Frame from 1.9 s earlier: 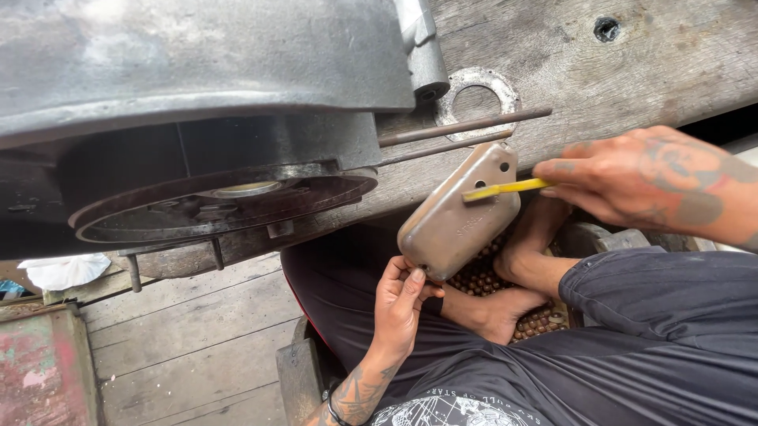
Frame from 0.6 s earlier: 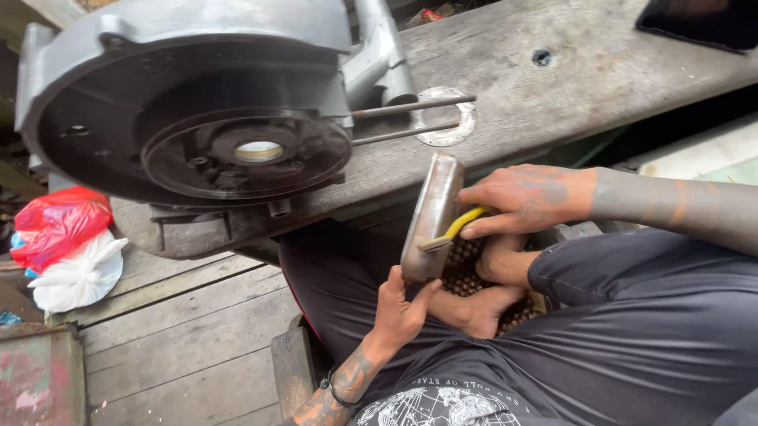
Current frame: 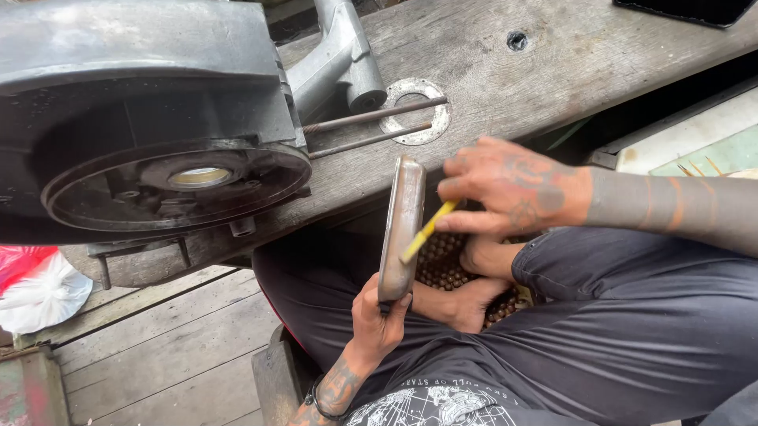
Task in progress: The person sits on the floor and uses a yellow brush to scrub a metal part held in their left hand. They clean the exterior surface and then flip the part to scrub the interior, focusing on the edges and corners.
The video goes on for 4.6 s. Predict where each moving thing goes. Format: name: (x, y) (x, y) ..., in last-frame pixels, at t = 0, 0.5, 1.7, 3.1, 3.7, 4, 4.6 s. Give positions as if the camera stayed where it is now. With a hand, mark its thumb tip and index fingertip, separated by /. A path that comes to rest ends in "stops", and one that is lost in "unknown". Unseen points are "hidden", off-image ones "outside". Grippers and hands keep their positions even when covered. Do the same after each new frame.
brown metal cover with holes: (402, 228) (417, 231) (393, 244) (384, 255) (407, 322) (400, 334) (366, 398)
yellow brush: (430, 227) (442, 195) (446, 221) (390, 248) (427, 366) (452, 278) (409, 344)
left hand: (405, 295)/(394, 293) (415, 295)/(409, 289) (419, 302)/(410, 308) (384, 283)/(422, 274) (391, 355)/(436, 332) (390, 375)/(429, 325) outside/(402, 366)
right hand: (439, 229)/(466, 210) (451, 191)/(482, 186) (451, 227)/(485, 221) (393, 248)/(410, 237) (435, 367)/(441, 328) (454, 291)/(461, 258) (409, 347)/(427, 325)

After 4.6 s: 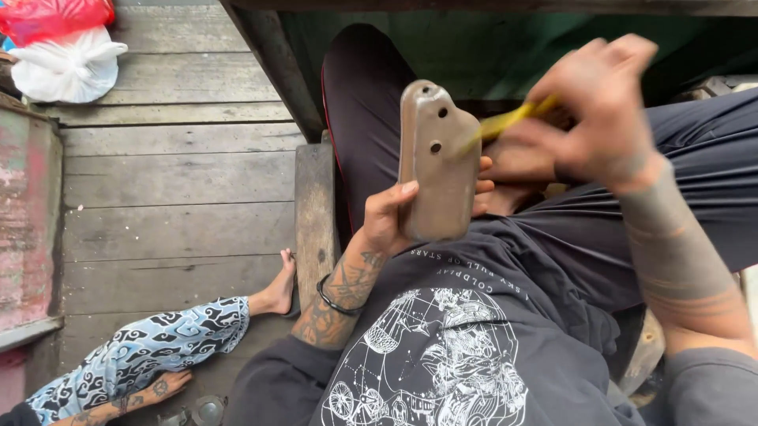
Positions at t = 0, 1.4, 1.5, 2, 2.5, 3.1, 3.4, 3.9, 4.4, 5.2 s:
brown metal cover with holes: (438, 162) (457, 191) (457, 192) (461, 192) (467, 190) (469, 195) stops
yellow brush: (505, 122) (483, 253) (522, 208) (495, 259) (488, 241) (492, 240) (512, 219) (482, 253) (519, 214) (533, 211)
left hand: (414, 188)/(476, 157) (430, 195)/(490, 194) (435, 193)/(488, 191) (442, 186)/(494, 186) (444, 181)/(485, 181) (454, 188)/(493, 193) (454, 175)/(496, 187) (448, 192)/(505, 200) (442, 188)/(497, 188) (444, 188)/(498, 195)
right hand: (504, 123)/(535, 103) (477, 256)/(505, 241) (513, 214)/(546, 206) (486, 269)/(500, 235) (483, 250)/(482, 188) (489, 245)/(486, 191) (508, 226)/(512, 173) (479, 258)/(503, 240) (525, 217)/(550, 211) (540, 212)/(560, 212)

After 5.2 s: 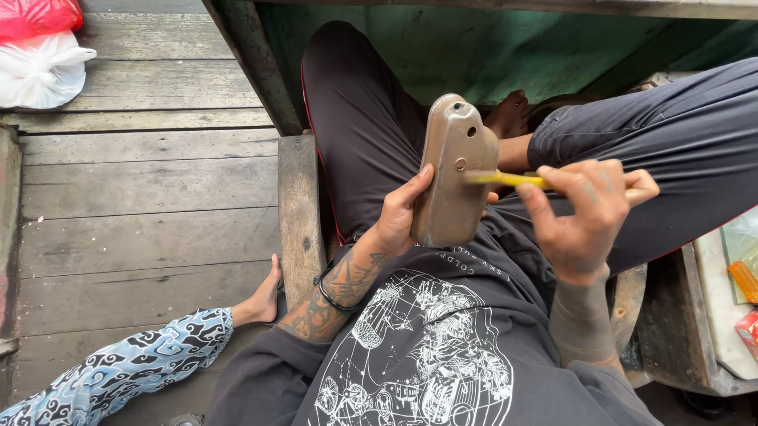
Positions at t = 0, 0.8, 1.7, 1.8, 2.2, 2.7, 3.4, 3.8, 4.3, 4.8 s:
brown metal cover with holes: (455, 172) (448, 165) (437, 160) (439, 159) (438, 158) (445, 157) (448, 158) (453, 160) (452, 170) (449, 165)
yellow brush: (514, 180) (481, 216) (512, 194) (486, 222) (501, 202) (482, 215) (517, 198) (502, 212) (485, 243) (502, 208)
left hand: (430, 163)/(480, 170) (415, 152)/(480, 154) (400, 148)/(469, 141) (401, 147)/(476, 149) (400, 146)/(472, 142) (408, 150)/(479, 153) (421, 157)/(456, 151) (425, 157)/(453, 152) (425, 173)/(458, 168) (432, 172)/(430, 111)
right hand: (521, 180)/(539, 180) (482, 216)/(500, 207) (514, 196)/(530, 190) (488, 222)/(502, 210) (502, 201)/(517, 194) (485, 215)/(501, 208) (518, 205)/(526, 189) (504, 215)/(509, 201) (489, 246)/(498, 228) (503, 209)/(518, 196)

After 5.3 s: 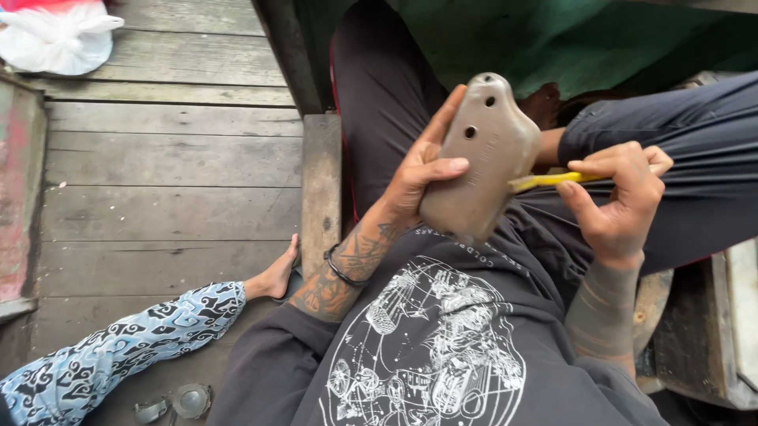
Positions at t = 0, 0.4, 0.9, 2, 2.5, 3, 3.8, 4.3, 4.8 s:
yellow brush: (559, 179) (528, 204) (569, 155) (559, 146) (542, 180) (550, 159) (555, 168) (557, 170) (543, 196)
left hand: (463, 163)/(459, 92) (466, 168)/(473, 99) (490, 197)/(466, 180) (480, 181)/(469, 188) (493, 181)/(473, 195) (491, 176)/(468, 190) (486, 184)/(471, 195) (482, 186)/(469, 201) (487, 186)/(469, 202)
right hand: (562, 180)/(575, 172) (537, 207)/(550, 190) (578, 152)/(581, 156) (566, 148)/(568, 146) (549, 178)/(545, 169) (560, 159)/(558, 157) (558, 168)/(563, 163) (563, 170)/(560, 166) (550, 196)/(549, 183)

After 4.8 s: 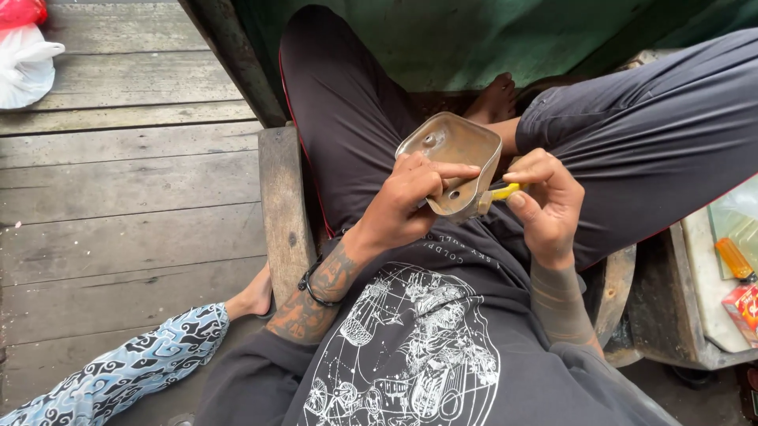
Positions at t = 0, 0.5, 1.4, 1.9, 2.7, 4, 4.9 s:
yellow brush: (503, 193) (521, 166) (526, 166) (499, 201) (527, 170) (519, 170) (509, 190)
left hand: (448, 189)/(430, 207) (442, 195)/(429, 209) (440, 202)/(426, 211) (436, 200)/(421, 211) (445, 195)/(422, 212) (453, 190)/(422, 208) (438, 200)/(433, 207)
right hand: (509, 192)/(508, 179) (530, 164)/(525, 158) (530, 167)/(529, 156) (501, 203)/(506, 185) (530, 171)/(530, 158) (521, 169)/(525, 158) (514, 192)/(515, 175)

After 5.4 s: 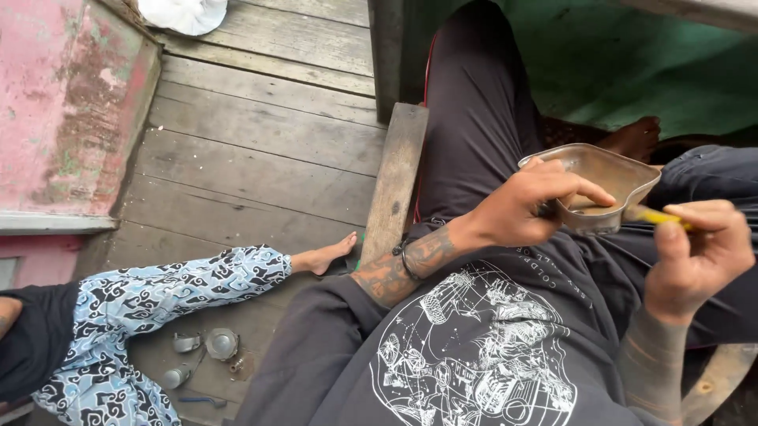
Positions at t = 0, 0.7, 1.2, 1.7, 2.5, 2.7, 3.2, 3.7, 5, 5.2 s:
yellow brush: (661, 218) (645, 229) (674, 203) (624, 228) (646, 216) (615, 238) (668, 202) (620, 234) (629, 226) (659, 203)
left hand: (554, 219)/(610, 206) (553, 214)/(606, 203) (556, 218)/(610, 206) (553, 208)/(543, 213) (557, 215)/(550, 221) (557, 212)/(549, 219) (563, 212)/(554, 217) (556, 210)/(551, 216) (560, 202)/(549, 212) (557, 207)/(551, 216)
right hand: (670, 219)/(678, 217) (653, 234)/(655, 221) (687, 206)/(687, 210) (632, 230)/(630, 219) (655, 218)/(652, 207) (625, 242)/(623, 223) (674, 203)/(674, 199) (630, 235)/(631, 223) (632, 226)/(636, 216) (671, 207)/(670, 203)

